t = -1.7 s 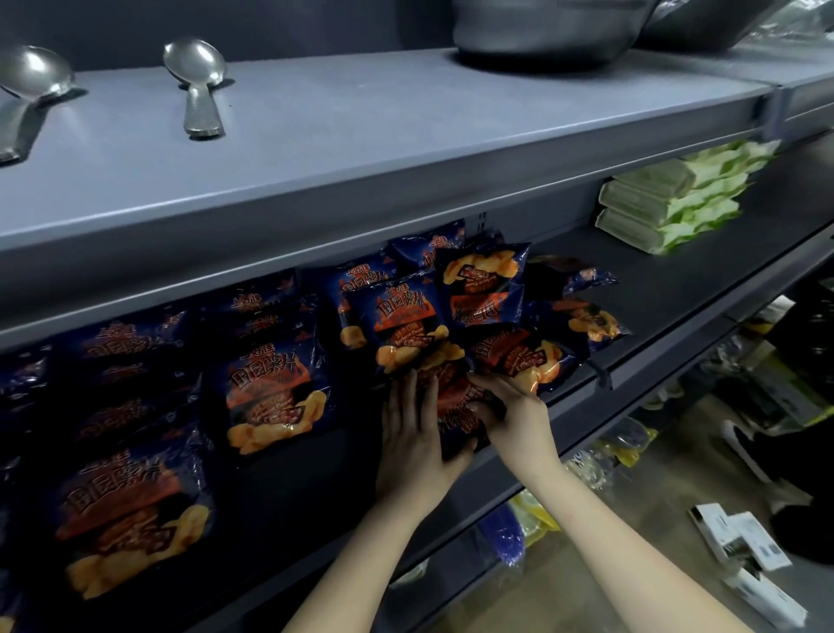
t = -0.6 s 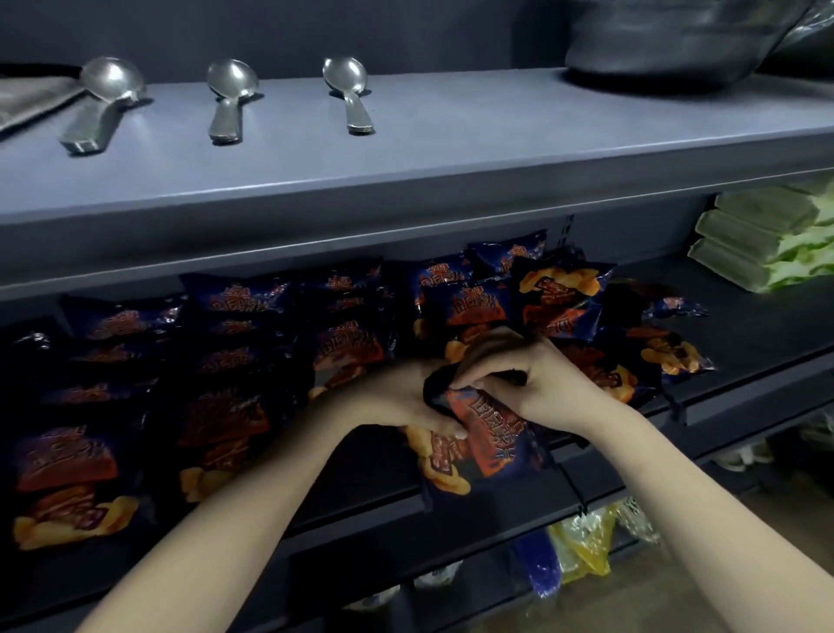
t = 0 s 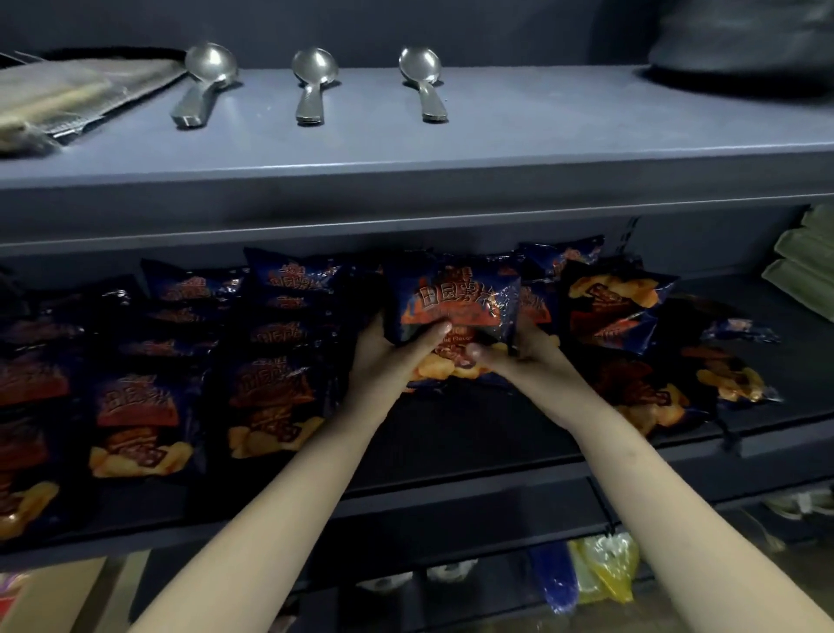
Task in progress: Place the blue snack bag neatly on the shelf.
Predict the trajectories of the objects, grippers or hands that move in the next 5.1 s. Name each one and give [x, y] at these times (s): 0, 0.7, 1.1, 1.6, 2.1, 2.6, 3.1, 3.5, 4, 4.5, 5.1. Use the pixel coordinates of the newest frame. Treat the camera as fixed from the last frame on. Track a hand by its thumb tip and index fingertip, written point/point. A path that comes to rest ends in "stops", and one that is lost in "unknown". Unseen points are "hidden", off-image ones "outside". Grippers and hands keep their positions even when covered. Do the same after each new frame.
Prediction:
blue snack bag: [453, 326] [423, 342] [428, 370] [410, 379] [405, 379] [405, 380] [400, 380] stops
blue snack bag: [639, 395] [639, 395] [639, 395] [639, 395] [639, 395] [639, 395] [639, 395] [639, 395] [639, 395] [632, 391] [612, 387]
left hand: [445, 326]/[428, 297] [345, 343]/[363, 340] [354, 426]/[359, 408] [383, 447]/[378, 389] [374, 441]/[374, 384] [373, 447]/[374, 386] [372, 445]/[370, 386] [386, 435]/[369, 391] [607, 442]/[613, 388] [637, 446]/[641, 392] [633, 443]/[634, 384]
right hand: [464, 351]/[469, 309] [448, 361]/[447, 322] [452, 390]/[451, 358] [435, 393]/[444, 363] [433, 396]/[443, 373] [438, 399]/[445, 377] [431, 397]/[434, 386] [476, 397]/[482, 369] [651, 407]/[651, 383] [662, 448]/[663, 400] [644, 437]/[633, 399]

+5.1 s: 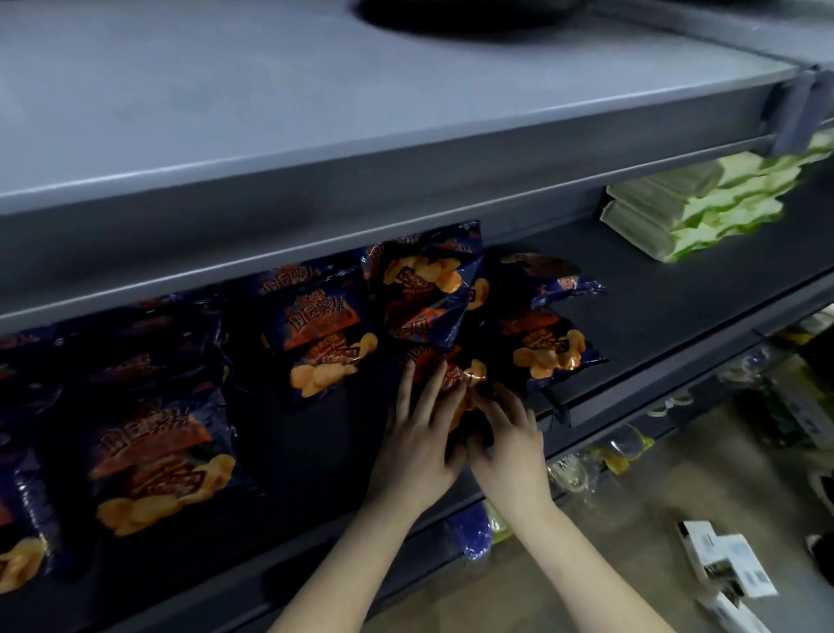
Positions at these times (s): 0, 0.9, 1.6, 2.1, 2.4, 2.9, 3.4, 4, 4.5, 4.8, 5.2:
blue snack bag: [446, 382] [424, 402] [330, 412] [262, 424] [296, 430] [312, 405] [298, 380] [297, 390] [287, 394] [289, 411] [289, 411]
blue snack bag: [424, 292] [424, 292] [424, 292] [424, 292] [424, 292] [424, 292] [424, 292] [424, 292] [424, 292] [424, 292] [428, 310]
left hand: [467, 443]/[461, 379] [433, 458]/[451, 410] [346, 478]/[360, 436] [324, 486]/[230, 395] [315, 425]/[254, 363] [319, 399]/[271, 355] [306, 376]/[254, 339] [313, 379]/[262, 349] [326, 393]/[246, 353] [360, 381]/[313, 332] [463, 363]/[436, 296]
right hand: [476, 434]/[465, 393] [475, 399]/[463, 375] [360, 350]/[348, 335] [299, 398]/[315, 330] [333, 398]/[349, 341] [345, 399]/[349, 343] [327, 378]/[337, 322] [331, 379]/[339, 326] [351, 379]/[376, 310] [398, 365]/[403, 299] [467, 340]/[477, 291]

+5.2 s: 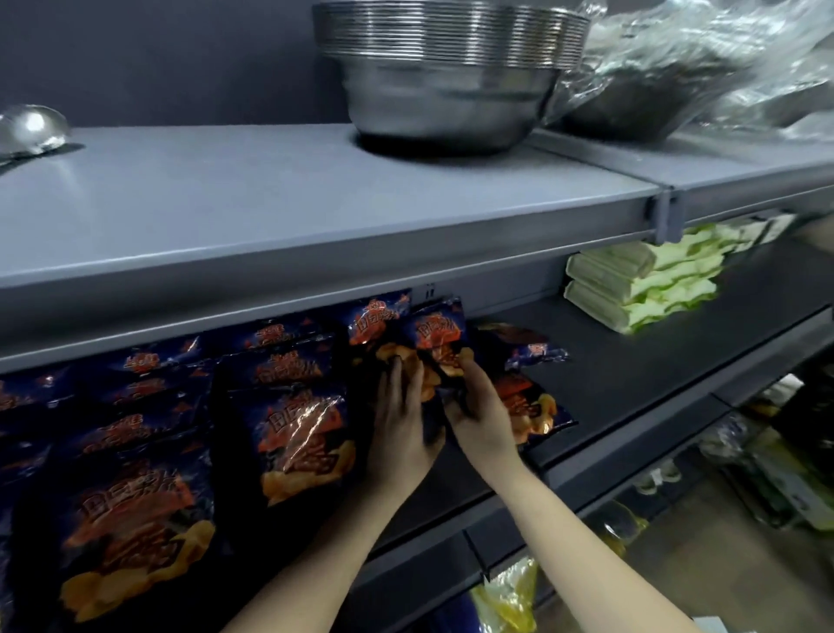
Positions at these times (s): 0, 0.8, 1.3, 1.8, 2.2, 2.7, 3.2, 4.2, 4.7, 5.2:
blue snack bag: [410, 372] [420, 363] [410, 384] [410, 417] [419, 385] [409, 366] [404, 370] [370, 342] [384, 403] [323, 457]
left hand: [444, 423]/[418, 359] [441, 400]/[420, 345] [372, 365]/[339, 326] [374, 395]/[345, 359] [355, 379]/[333, 340] [371, 412]/[354, 358] [331, 392]/[323, 385] [352, 366]/[340, 332] [354, 395]/[347, 376] [285, 444]/[286, 406]
right hand: [447, 399]/[455, 354] [456, 380]/[450, 352] [445, 379]/[449, 355] [430, 415]/[418, 397] [434, 386]/[431, 366] [422, 360]/[418, 350] [419, 363]/[414, 362] [470, 353]/[441, 358] [435, 404]/[405, 389] [343, 469]/[335, 437]

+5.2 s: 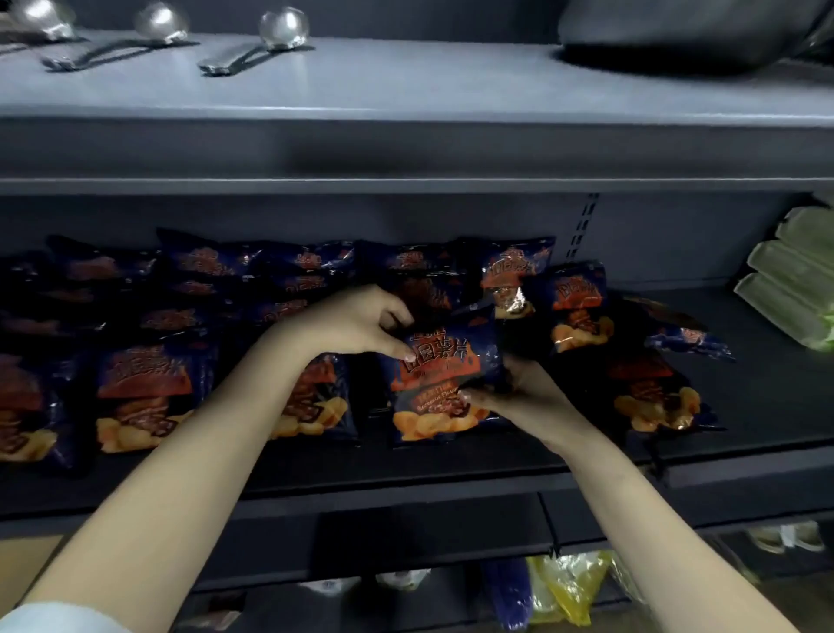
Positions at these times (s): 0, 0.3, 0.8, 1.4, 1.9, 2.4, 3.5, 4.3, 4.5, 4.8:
blue snack bag: [440, 378] [420, 389] [423, 387] [425, 396] [418, 394] stops
blue snack bag: [654, 394] [654, 394] [654, 394] [654, 394] [647, 393] [650, 392] [537, 322] [534, 315] stops
left hand: [415, 354]/[419, 323] [415, 352]/[412, 314] [436, 407]/[422, 329] [471, 365]/[454, 301] [631, 420]/[621, 360] [649, 441]/[632, 353] [521, 367]/[516, 310] [505, 369]/[504, 307] [509, 369]/[502, 309] [538, 363]/[499, 307]
right hand: [460, 393]/[459, 361] [433, 405]/[447, 376] [426, 406]/[472, 347] [485, 379]/[523, 324] [633, 407]/[681, 360] [659, 405]/[702, 369] [562, 341]/[565, 304] [552, 329]/[558, 301] stops

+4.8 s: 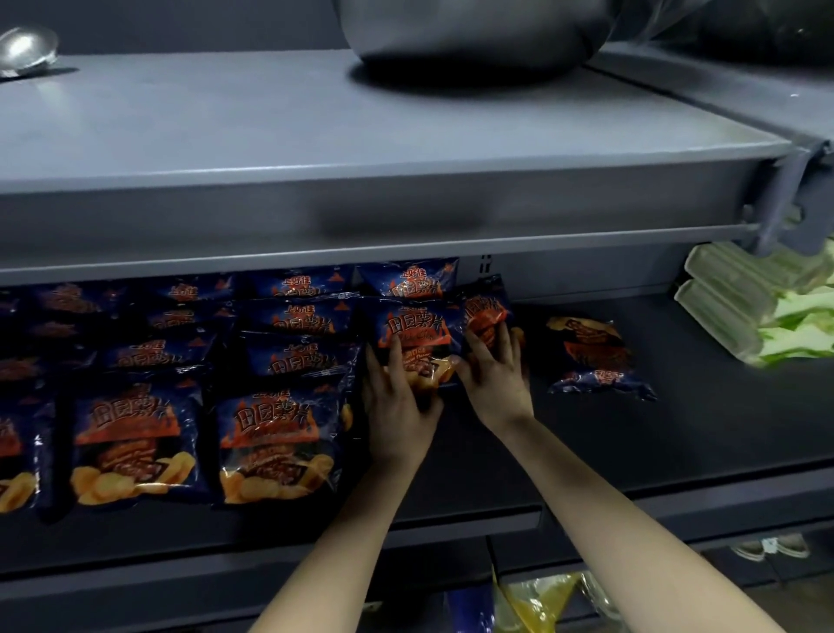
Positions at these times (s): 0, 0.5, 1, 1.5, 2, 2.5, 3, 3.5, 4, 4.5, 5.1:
blue snack bag: [418, 342] [419, 344] [417, 345] [421, 345] [415, 325] stops
blue snack bag: [486, 320] [486, 320] [485, 328] [520, 331] [518, 321] [555, 345] [471, 337] [436, 377] [432, 383] [433, 377] [433, 377]
blue snack bag: [594, 355] [594, 355] [594, 355] [594, 355] [594, 355] [594, 355] [594, 355] [594, 355] [594, 355] [594, 355] [655, 344]
left hand: [439, 394]/[393, 335] [447, 393]/[389, 336] [446, 392]/[386, 336] [446, 395]/[405, 338] [527, 341]/[477, 329] [539, 340]/[515, 333] [441, 328]/[437, 325] [424, 394]/[378, 345] [429, 404]/[380, 352] [536, 358]/[525, 301] [661, 388]/[664, 343]
right hand: [454, 354]/[468, 323] [444, 383]/[468, 324] [456, 392]/[485, 326] [508, 396]/[535, 344] [544, 346]/[568, 321] [578, 342]/[587, 334] [498, 343]/[498, 337] [449, 384]/[457, 365] [447, 386]/[459, 376] [556, 348]/[572, 315] [679, 394]/[684, 355]

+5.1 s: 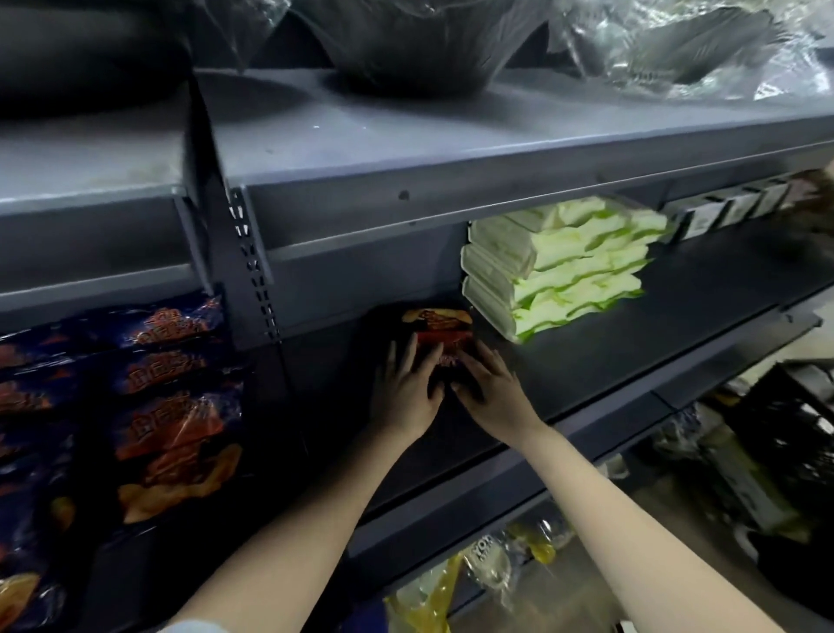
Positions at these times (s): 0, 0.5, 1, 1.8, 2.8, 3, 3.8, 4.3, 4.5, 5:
blue snack bag: [439, 339] [442, 338] [400, 353] [178, 523] [158, 497] [155, 511] [144, 521] outside stops
left hand: [441, 381]/[439, 339] [437, 390]/[437, 347] [369, 338]/[356, 305] [204, 434]/[226, 345] [153, 507]/[90, 442] [154, 524]/[97, 467] [153, 531]/[112, 467] outside outside outside
right hand: [452, 383]/[456, 346] [449, 393]/[454, 355] [438, 364]/[435, 385] [198, 487]/[183, 466] [216, 475]/[229, 439] [211, 481]/[220, 451] [212, 488]/[241, 442] [208, 484]/[206, 446] [27, 522]/[21, 477] outside

